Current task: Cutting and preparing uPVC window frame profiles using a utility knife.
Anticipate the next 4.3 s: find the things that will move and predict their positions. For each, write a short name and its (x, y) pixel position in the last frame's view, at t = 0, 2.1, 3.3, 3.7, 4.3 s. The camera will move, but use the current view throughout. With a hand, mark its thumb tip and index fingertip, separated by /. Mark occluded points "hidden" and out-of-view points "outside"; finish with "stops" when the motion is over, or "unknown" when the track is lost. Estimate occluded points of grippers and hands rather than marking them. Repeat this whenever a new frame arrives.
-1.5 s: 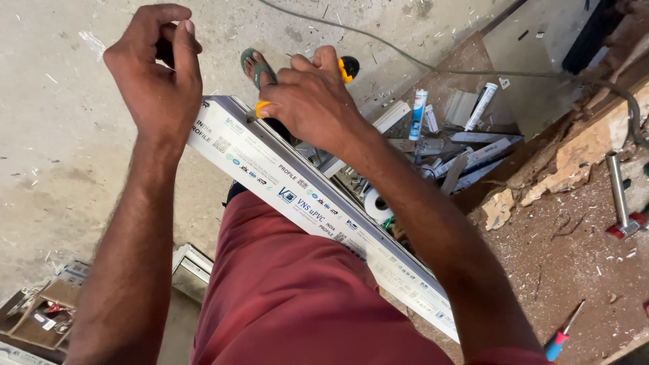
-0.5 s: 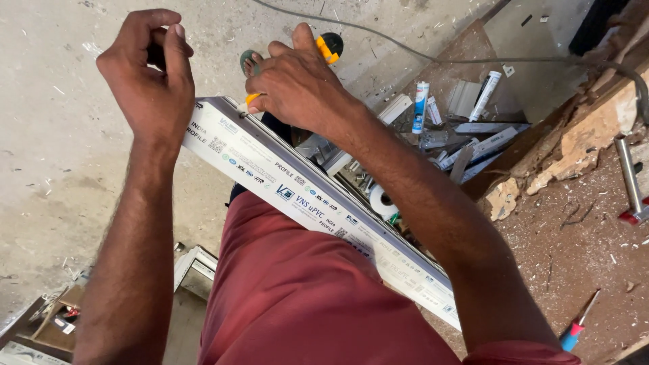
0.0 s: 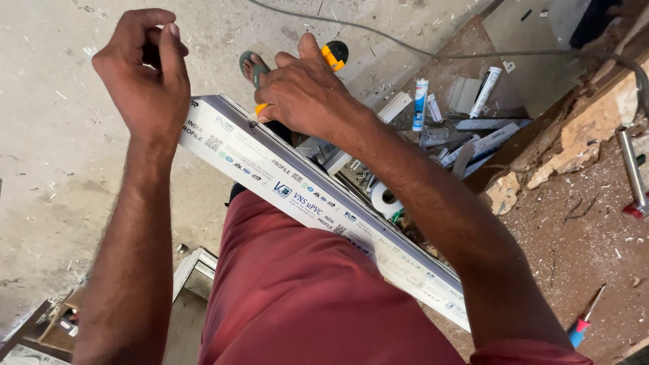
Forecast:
white uPVC window profile: (373, 249) hidden hidden (393, 257) (393, 257)
yellow and black utility knife: (298, 85) (422, 190) (474, 229) (438, 225) (406, 234)
right hand: (262, 118)/(271, 111) (394, 217)/(401, 215) (445, 258)/(451, 254) (434, 218)/(427, 205) (402, 222)/(400, 212)

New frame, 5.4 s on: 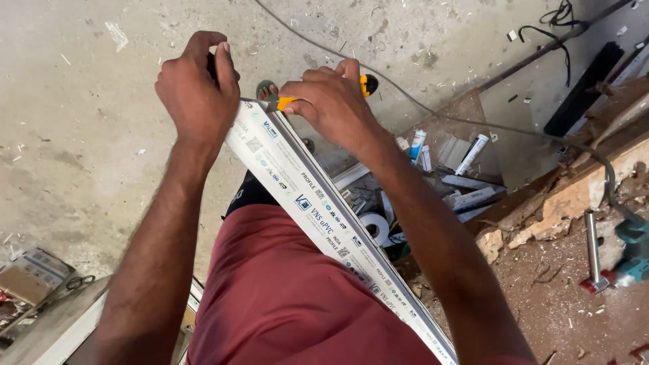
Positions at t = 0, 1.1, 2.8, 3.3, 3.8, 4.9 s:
white uPVC window profile: (370, 274) (372, 278) hidden hidden (381, 291) (368, 277)
yellow and black utility knife: (324, 95) (343, 118) (410, 223) (426, 240) (459, 263) (428, 248)
right hand: (283, 109)/(281, 97) (303, 142)/(307, 134) (378, 243)/(382, 240) (394, 262)/(396, 258) (426, 284)/(426, 281) (419, 241)/(419, 229)

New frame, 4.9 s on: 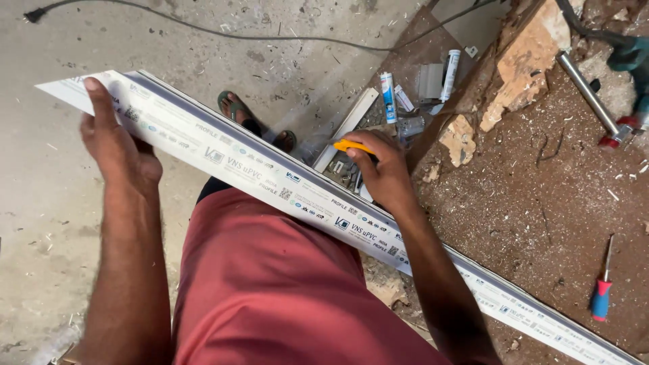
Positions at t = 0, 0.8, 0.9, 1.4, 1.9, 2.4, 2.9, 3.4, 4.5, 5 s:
white uPVC window profile: (345, 217) (302, 208) (295, 205) (285, 203) (293, 203) (290, 203) (295, 205) (303, 207) (302, 209) (308, 212)
yellow and black utility knife: (365, 152) (219, 86) (198, 78) (149, 51) (160, 45) (179, 54) (197, 66) (213, 70) (191, 75) (225, 89)
left hand: (91, 85)/(89, 100) (79, 113)/(126, 89) (79, 113)/(129, 90) (76, 112)/(138, 87) (77, 108)/(139, 85) (66, 105)/(135, 84) (67, 106)/(133, 84) (71, 105)/(133, 83) stops
right hand: (351, 148)/(349, 136) (194, 96)/(189, 84) (171, 92)/(167, 81) (105, 68)/(124, 68) (119, 76)/(136, 73) (138, 92)/(154, 87) (158, 103)/(172, 97) (176, 113)/(185, 105) (158, 93)/(169, 88) (192, 118)/(206, 114)

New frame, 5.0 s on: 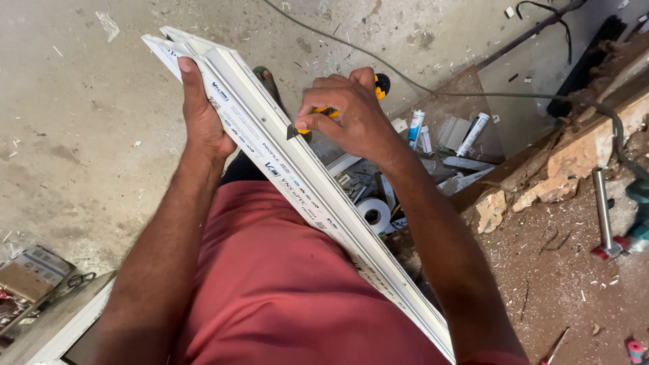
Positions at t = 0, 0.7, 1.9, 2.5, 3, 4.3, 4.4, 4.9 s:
white uPVC window profile: (357, 241) (358, 243) (359, 245) (365, 251) stops
yellow and black utility knife: (339, 108) (369, 137) (372, 140) (401, 181) (366, 137) (388, 154) (391, 158) (388, 161)
right hand: (296, 123)/(309, 123) (320, 160)/(325, 154) (321, 165)/(328, 157) (361, 204)/(364, 203) (322, 151)/(329, 150) (337, 176)/(341, 170) (340, 182)/(345, 175) (344, 181)/(349, 179)

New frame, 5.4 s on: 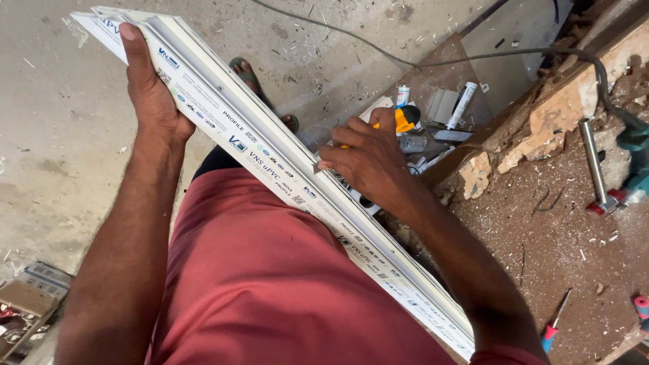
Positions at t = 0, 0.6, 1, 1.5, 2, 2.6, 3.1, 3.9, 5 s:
yellow and black utility knife: (367, 140) (357, 133) (363, 140) (370, 153) (358, 138) (376, 154) (362, 136) (385, 152) (378, 156)
left hand: (124, 38)/(175, 31) (121, 40)/(166, 23) (124, 41)/(168, 24) (121, 39)/(166, 21) (119, 38)/(168, 21) (120, 39)/(164, 22) (120, 38)/(162, 20) (128, 44)/(162, 28) (123, 42)/(159, 19)
right hand: (321, 170)/(325, 160) (317, 151)/(325, 152) (323, 161)/(332, 160) (338, 171)/(342, 174) (322, 156)/(331, 157) (345, 171)/(349, 172) (330, 153)/(332, 154) (351, 179)/(351, 177) (350, 171)/(350, 171)

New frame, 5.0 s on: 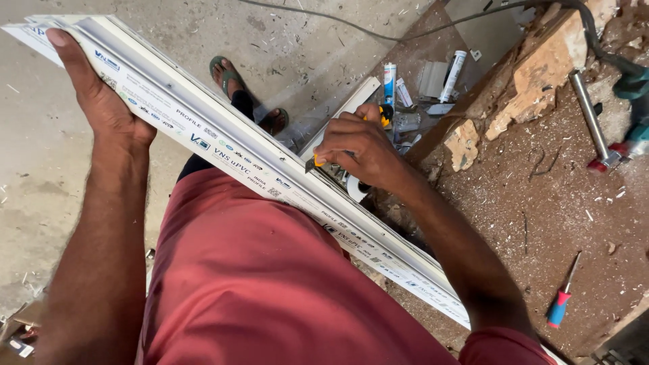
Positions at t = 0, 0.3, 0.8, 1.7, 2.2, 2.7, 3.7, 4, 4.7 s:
yellow and black utility knife: (349, 139) (348, 139) (358, 145) (356, 153) (382, 166) (366, 159) (378, 164) (401, 180) (394, 215)
left hand: (57, 53)/(104, 25) (57, 54)/(104, 29) (60, 54)/(106, 25) (59, 57)/(108, 27) (60, 58)/(102, 24) (58, 62)/(103, 26) (62, 63)/(112, 34) (67, 70)/(108, 36) (66, 68)/(114, 45)
right hand: (321, 158)/(321, 158) (320, 158)/(321, 158) (330, 175)/(329, 172) (332, 174)/(332, 172) (356, 199)/(361, 199) (340, 179)/(340, 178) (350, 193)/(352, 192) (376, 208)/(374, 209) (363, 222)/(369, 201)

